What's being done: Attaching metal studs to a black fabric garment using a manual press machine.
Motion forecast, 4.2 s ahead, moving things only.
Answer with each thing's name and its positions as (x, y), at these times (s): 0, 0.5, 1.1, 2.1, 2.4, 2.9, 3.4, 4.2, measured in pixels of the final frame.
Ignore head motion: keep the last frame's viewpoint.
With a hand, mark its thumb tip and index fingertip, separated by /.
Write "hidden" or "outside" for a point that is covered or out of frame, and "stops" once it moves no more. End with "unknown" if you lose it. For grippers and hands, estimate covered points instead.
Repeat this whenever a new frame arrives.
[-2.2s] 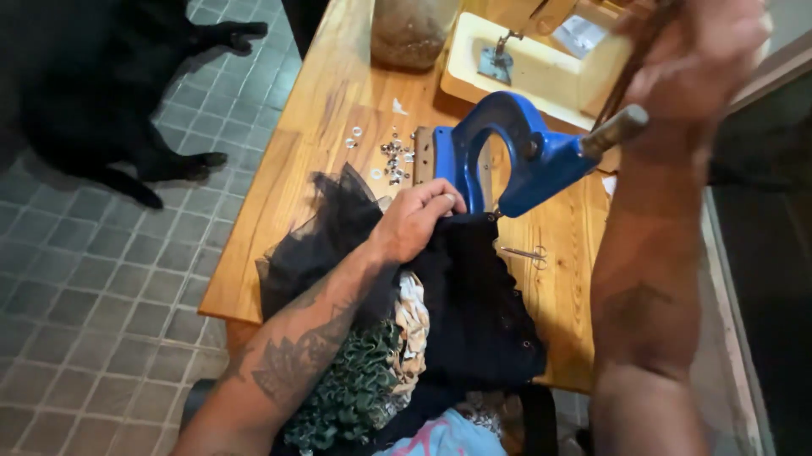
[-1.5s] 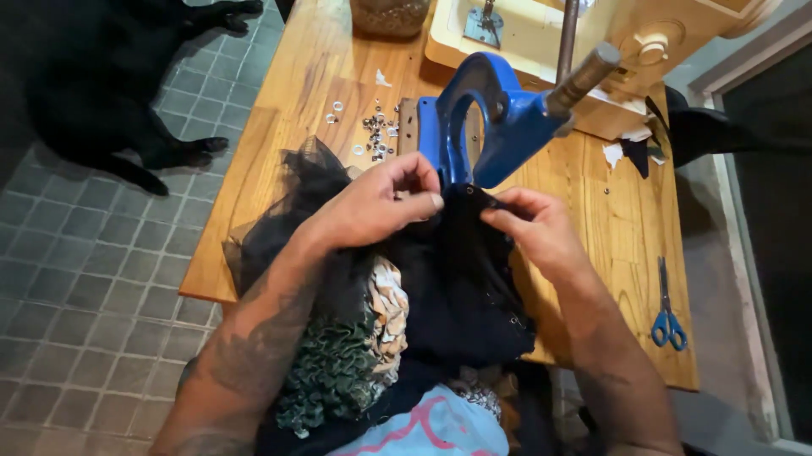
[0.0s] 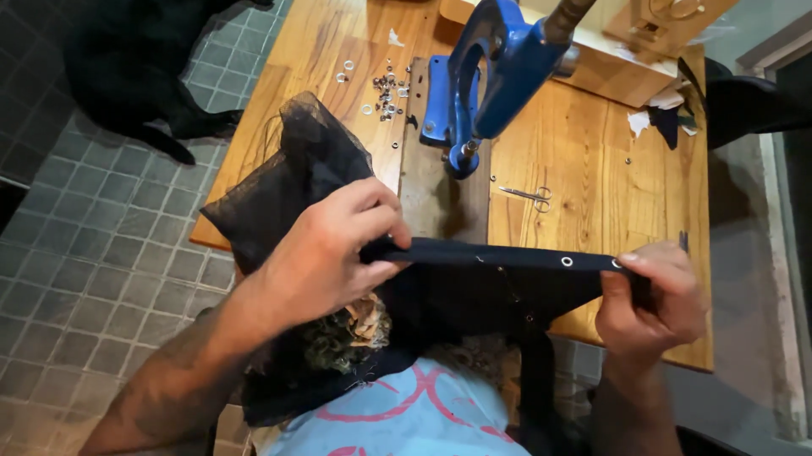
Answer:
left hand: (396, 262)/(400, 244) (410, 268)/(409, 256) (440, 240)/(437, 246) (441, 246)/(447, 235) (442, 238)/(444, 233) (445, 240)/(445, 234) (445, 234)/(443, 233) (448, 243)/(447, 241)
right hand: (613, 256)/(630, 262) (587, 258)/(590, 249) (572, 263)/(571, 256) (558, 240)/(557, 238) (556, 241)/(551, 236) (550, 245)/(554, 240) (536, 254)/(554, 248) (539, 224)/(570, 230)

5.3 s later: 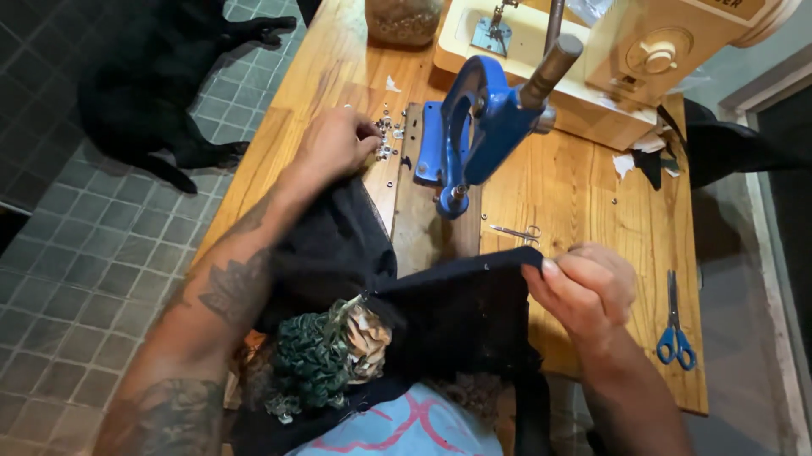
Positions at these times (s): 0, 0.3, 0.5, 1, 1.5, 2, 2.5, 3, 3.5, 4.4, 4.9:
black garment with tulle and fabric flowers: (393, 323) (395, 305) (398, 303) (407, 308) (404, 309) (412, 309) (411, 308) (409, 309) (408, 310) (409, 310) (411, 319)
small metal stud: hidden hidden hidden (380, 133) (425, 133) (462, 181) (462, 183) (462, 185) (464, 185) (461, 183) (456, 195)
left hand: (375, 142)/(377, 137) (375, 146)/(379, 134) (374, 147)/(378, 136) (376, 144)/(378, 137) (423, 141)/(427, 133) (458, 186)/(461, 175) (461, 190)/(460, 180) (458, 195)/(462, 179) (459, 192)/(465, 179) (456, 187)/(463, 174) (463, 280)/(448, 246)
right hand: (525, 256)/(539, 262) (516, 238)/(533, 242) (514, 243)/(531, 247) (513, 246)/(528, 253) (513, 247)/(529, 255) (516, 243)/(532, 252) (514, 239)/(530, 250) (514, 241)/(530, 250) (515, 242)/(530, 252) (513, 242)/(529, 252) (502, 222)/(526, 232)

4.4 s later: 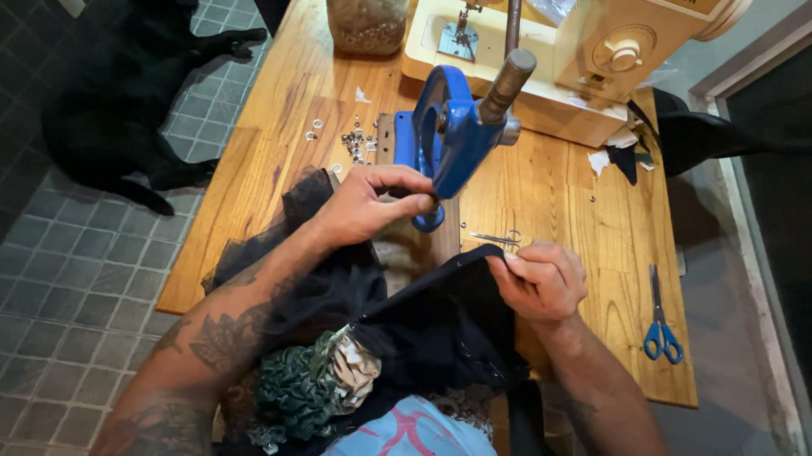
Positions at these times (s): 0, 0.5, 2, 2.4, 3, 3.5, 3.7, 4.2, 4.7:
left hand: (430, 202)/(437, 188) (443, 298)/(427, 262) (413, 214)/(416, 212) (423, 206)/(420, 211) (426, 217)/(419, 204) (423, 211)/(418, 211) (422, 216)/(418, 214) (416, 209)/(413, 210) (419, 210)/(419, 206)
right hand: (492, 254)/(509, 263) (479, 235)/(505, 244) (440, 205)/(451, 203) (439, 206)/(454, 205) (439, 205)/(457, 205) (439, 204)/(459, 204) (435, 204)/(455, 200) (438, 208)/(448, 210) (440, 206)/(447, 215)

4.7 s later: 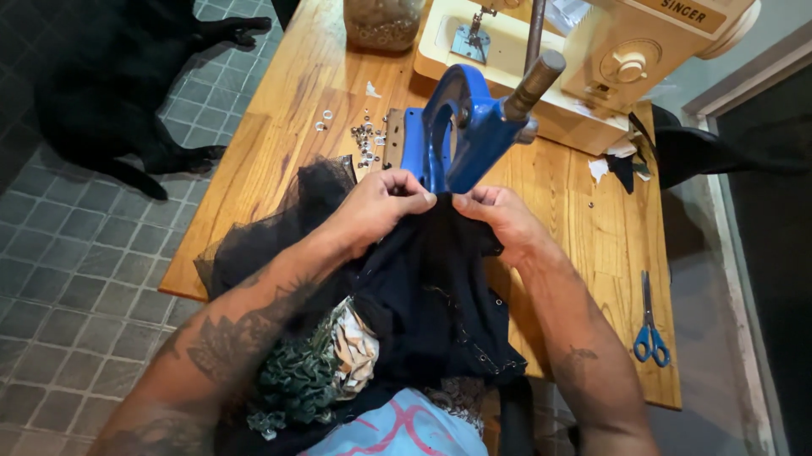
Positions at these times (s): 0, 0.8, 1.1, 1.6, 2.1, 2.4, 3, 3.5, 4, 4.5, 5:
black garment with tulle and fabric flowers: (393, 310) (390, 307) (389, 302) (383, 304) stops
small silver scissors: hidden hidden (494, 236) (485, 231) (477, 237) (485, 226) (472, 208) (473, 203) (475, 208) (467, 228) (461, 226)
left hand: (431, 203)/(430, 200) (435, 199)/(428, 200) (434, 199)/(428, 200) (432, 198)/(426, 202) (432, 200)/(427, 202) (429, 198)/(421, 202) (426, 197)/(410, 204) (428, 199)/(415, 204) (431, 202)/(425, 202) stops
right hand: (452, 201)/(457, 210) (457, 212)/(460, 215) (497, 226)/(498, 209) (491, 248)/(498, 242) (495, 232)/(476, 222) (494, 246)/(476, 221) (486, 216)/(465, 209) (490, 201)/(469, 203) (486, 195)/(474, 201) (481, 233)/(466, 216) (470, 232)/(457, 216)

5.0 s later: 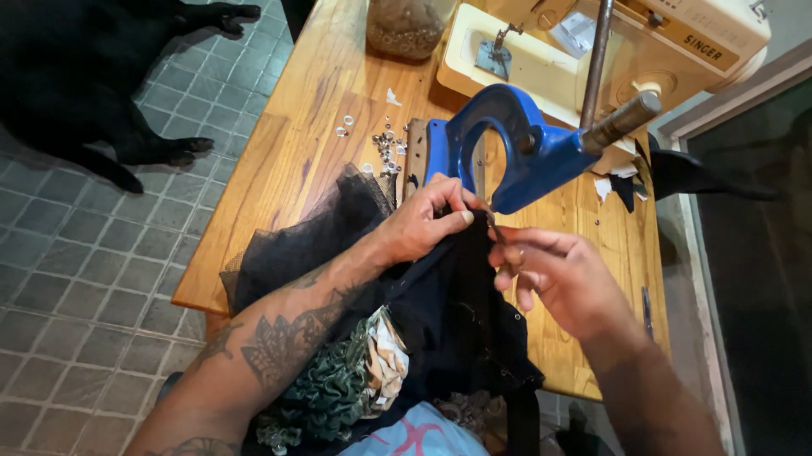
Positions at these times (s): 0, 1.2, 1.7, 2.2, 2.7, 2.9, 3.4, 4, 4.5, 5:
black garment with tulle and fabric flowers: (416, 323) (415, 322) (417, 320) (420, 321) (428, 316) (433, 321) (437, 321) (426, 322) (431, 321) (434, 322)
left hand: (473, 219)/(463, 219) (470, 223)/(459, 223) (475, 222)/(463, 222) (475, 222)/(463, 222) (473, 209)/(463, 212) (479, 199)/(475, 202) (474, 214)/(470, 198) (469, 224)/(463, 209) (477, 220)/(478, 204) (478, 220)/(480, 202)
right hand: (513, 252)/(497, 235) (512, 249)/(498, 234) (520, 267)/(501, 236) (497, 219)/(497, 212) (493, 220)/(493, 213) (495, 222)/(496, 215) (492, 226)/(490, 226) (485, 223)/(491, 214) (490, 214)/(495, 207) (499, 217)/(494, 210)

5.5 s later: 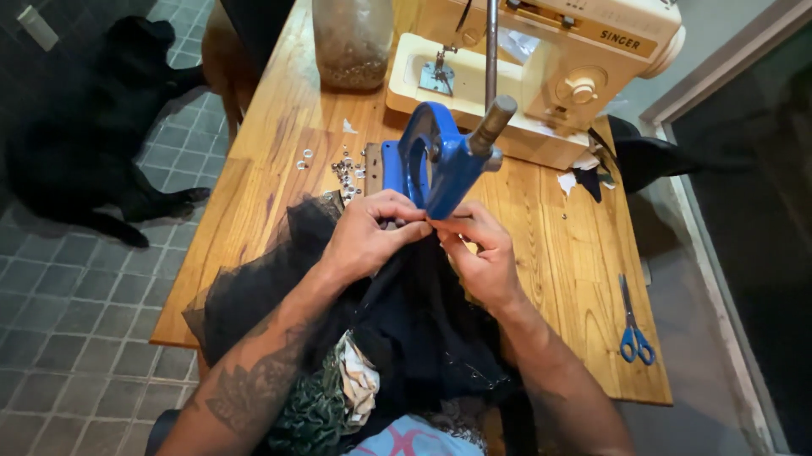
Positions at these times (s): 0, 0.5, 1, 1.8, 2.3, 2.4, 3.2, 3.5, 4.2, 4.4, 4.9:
black garment with tulle and fabric flowers: (391, 332) (382, 332) (373, 332) (372, 340) (373, 337) (379, 338) (374, 335) (371, 334) (376, 334) (379, 334) (382, 340)
metal press lever with blue grip: (491, 53) (482, 51) (538, 43) (527, 149) (516, 177) (516, 185) (517, 208) (524, 160) (498, 77) stops
left hand: (428, 229)/(428, 213) (426, 228)/(424, 225) (422, 226)/(419, 224) (419, 233)/(420, 225) (419, 240)/(416, 216) (421, 239)/(416, 217) (420, 237)/(416, 216) (417, 235)/(415, 214) (389, 203)/(400, 235) (404, 243)/(379, 273) (368, 307)/(364, 299)
right hand: (437, 229)/(429, 221) (499, 27)/(503, 7) outside (733, 135)/(673, 99) (811, 217)/(680, 190) (802, 311)/(676, 207) (692, 417)/(639, 328) (641, 284)/(631, 169) (475, 148)/(480, 110) (439, 221)/(435, 206) (457, 253)/(461, 244)

